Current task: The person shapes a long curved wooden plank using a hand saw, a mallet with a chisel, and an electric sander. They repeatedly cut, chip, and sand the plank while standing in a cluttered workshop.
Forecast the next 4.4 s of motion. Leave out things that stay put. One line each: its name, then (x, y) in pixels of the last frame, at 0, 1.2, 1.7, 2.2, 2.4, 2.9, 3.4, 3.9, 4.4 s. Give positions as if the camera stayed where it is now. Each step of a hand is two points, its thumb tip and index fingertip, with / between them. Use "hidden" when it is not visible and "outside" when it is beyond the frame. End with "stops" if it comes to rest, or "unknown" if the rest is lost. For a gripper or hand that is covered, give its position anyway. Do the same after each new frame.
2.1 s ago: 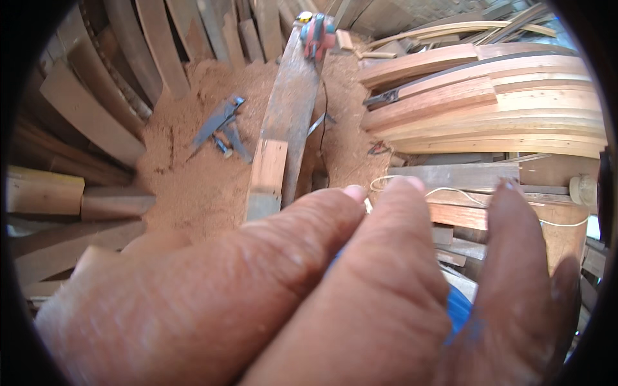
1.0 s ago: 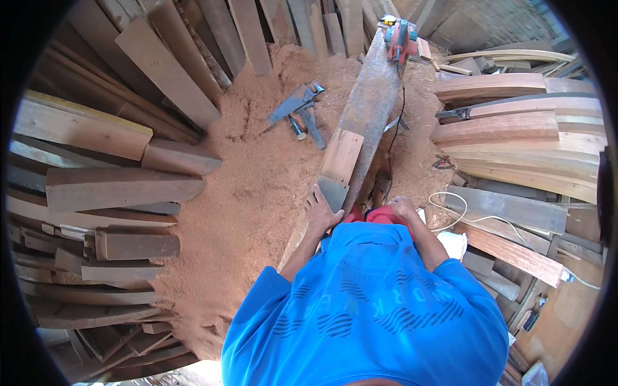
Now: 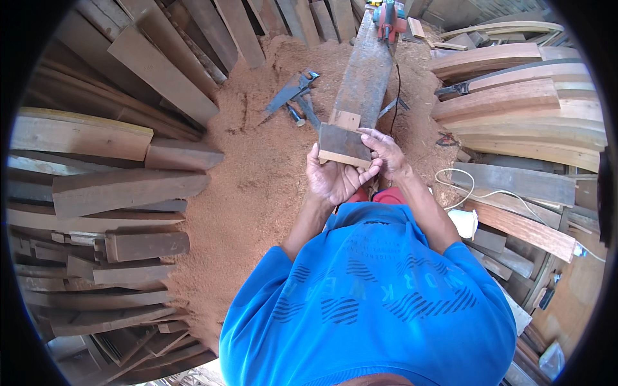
square grey-brown wooden block: (345, 146) (317, 147) (330, 155) (337, 158) (337, 156) (347, 162) (341, 161) (344, 159) (346, 159)
left hand: (315, 141)/(362, 134) (308, 154)/(306, 143) (319, 158)/(321, 145) (321, 158)/(324, 151) (320, 158)/(333, 159) (323, 158)/(327, 156) (325, 167)/(319, 160) stops
right hand: (366, 137)/(358, 132) (376, 143)/(375, 148) (357, 147)/(350, 147) (357, 153)/(351, 149) (354, 148)/(351, 136) (356, 153)/(355, 151) (357, 155)/(364, 148) (354, 161)/(356, 164) (356, 162)/(360, 167)

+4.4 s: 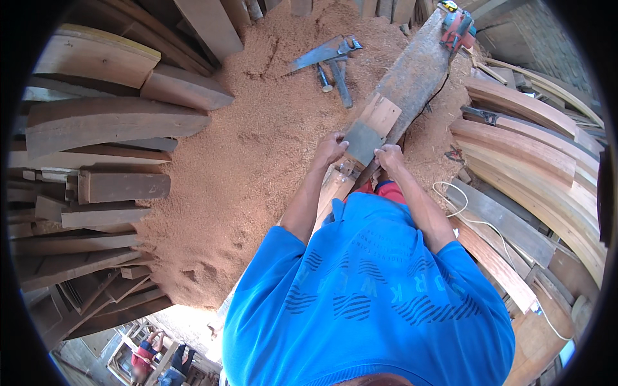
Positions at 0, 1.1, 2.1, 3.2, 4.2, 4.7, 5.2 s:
square grey-brown wooden block: (363, 142) (362, 143) (356, 138) (343, 154) (346, 153) (345, 153) (341, 158)
left hand: (346, 144)/(343, 135) (349, 137)/(346, 126) (339, 140)/(336, 136) (327, 160)/(324, 154) (354, 174)/(336, 138) (355, 174)/(336, 138) (368, 167)/(336, 152)
right hand: (376, 150)/(377, 156) (375, 151)/(379, 155) (391, 182)/(394, 185) (389, 176)/(391, 177) (393, 171)/(395, 172) (400, 165)/(403, 166) (394, 120)/(395, 120)

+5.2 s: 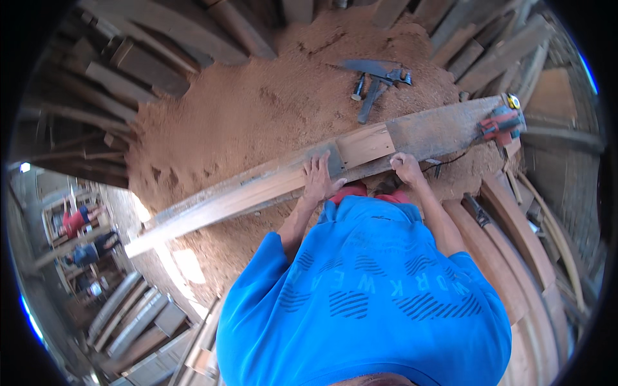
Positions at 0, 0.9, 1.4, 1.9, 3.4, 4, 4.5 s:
square grey-brown wooden block: (325, 160) (337, 160) (341, 157) (338, 161) (337, 156) (363, 145) (340, 156)
left hand: (342, 182)/(325, 153) (334, 175)/(337, 179) (338, 173)/(340, 177) (334, 178)/(335, 182) (338, 170)/(332, 177) (345, 167)/(322, 161) (338, 184)/(335, 189)
right hand: (392, 161)/(394, 162) (334, 147)/(334, 141) (339, 143)/(340, 139) (335, 147)/(336, 143) (337, 144)/(341, 139) (362, 133)/(361, 129) (342, 140)/(343, 138)

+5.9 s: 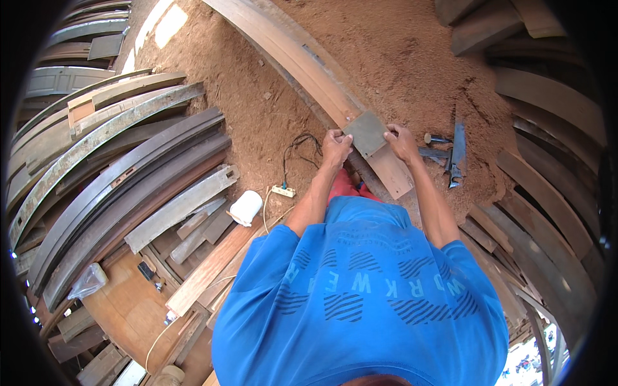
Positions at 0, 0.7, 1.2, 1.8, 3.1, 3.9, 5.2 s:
square grey-brown wooden block: (367, 133) (369, 134) (367, 136) (369, 137) (403, 126) (414, 166) (346, 127)
red and teal electric planer: hidden hidden hidden (437, 285) (437, 285) (437, 285) (446, 258)
left hand: (349, 136)/(342, 132) (349, 134)/(343, 132) (349, 136)/(341, 134) (357, 155)/(375, 119) (393, 125)/(407, 124) (405, 175)/(411, 165) (341, 130)/(341, 127)
right hand: (386, 134)/(388, 127) (386, 134)/(389, 128) (388, 136)/(389, 127) (412, 168)/(416, 166) (388, 180)/(416, 183) (440, 216)/(451, 213) (451, 257)/(452, 258)

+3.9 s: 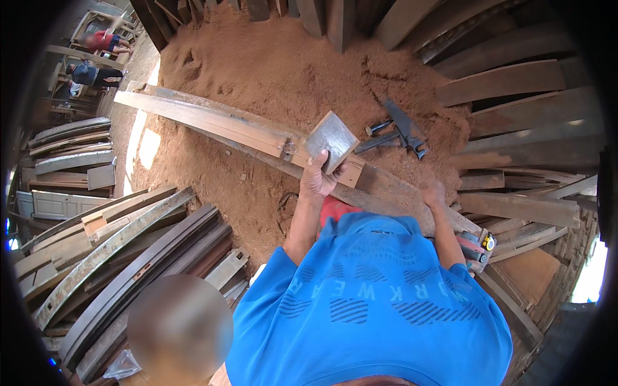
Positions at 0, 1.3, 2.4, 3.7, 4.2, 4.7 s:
square grey-brown wooden block: (330, 142) (295, 161) (288, 158) (414, 193) (433, 224) (443, 257)
red and teal electric planer: (471, 252) (452, 217) (393, 188) (440, 228) stops
left hand: (325, 152)/(331, 144) (293, 166)/(292, 164) (284, 161)/(285, 166) (404, 182)/(406, 175) (419, 201)/(423, 196) (433, 234)/(439, 228)
right hand: (420, 184)/(430, 176) (457, 213)/(458, 213) (391, 202)/(395, 191) (428, 216)/(428, 219) (430, 235)/(424, 232) (442, 255)/(437, 250)

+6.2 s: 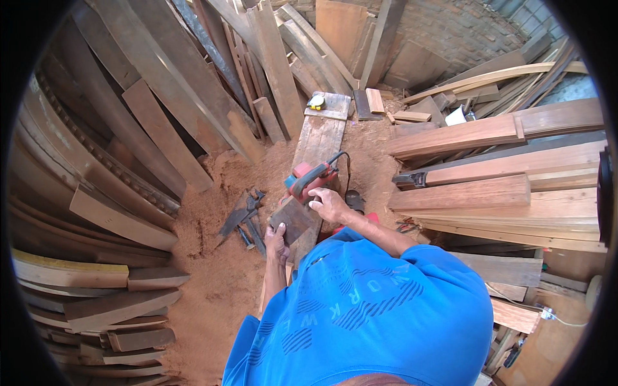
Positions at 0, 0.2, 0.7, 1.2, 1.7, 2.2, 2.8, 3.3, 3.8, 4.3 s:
square grey-brown wooden block: (291, 221) (292, 226) (291, 246) (289, 242) (296, 232) (296, 232) (296, 232) (296, 232) hidden hidden
left hand: (284, 224)/(278, 217) (285, 228)/(281, 223) (284, 246)/(279, 242) (275, 237)/(264, 236) (301, 197)/(303, 196) (311, 192)/(314, 192) (367, 159)/(364, 163) (392, 141)/(388, 143) (402, 112)/(400, 116) (382, 92)/(383, 89)
right hand: (311, 204)/(311, 194) (317, 204)/(317, 196) (317, 196)/(317, 193) (321, 185)/(324, 185) (304, 195)/(302, 185) (320, 197)/(318, 184) (383, 155)/(375, 150) (407, 138)/(401, 133) (443, 105)/(441, 106) (505, 130)/(517, 129)

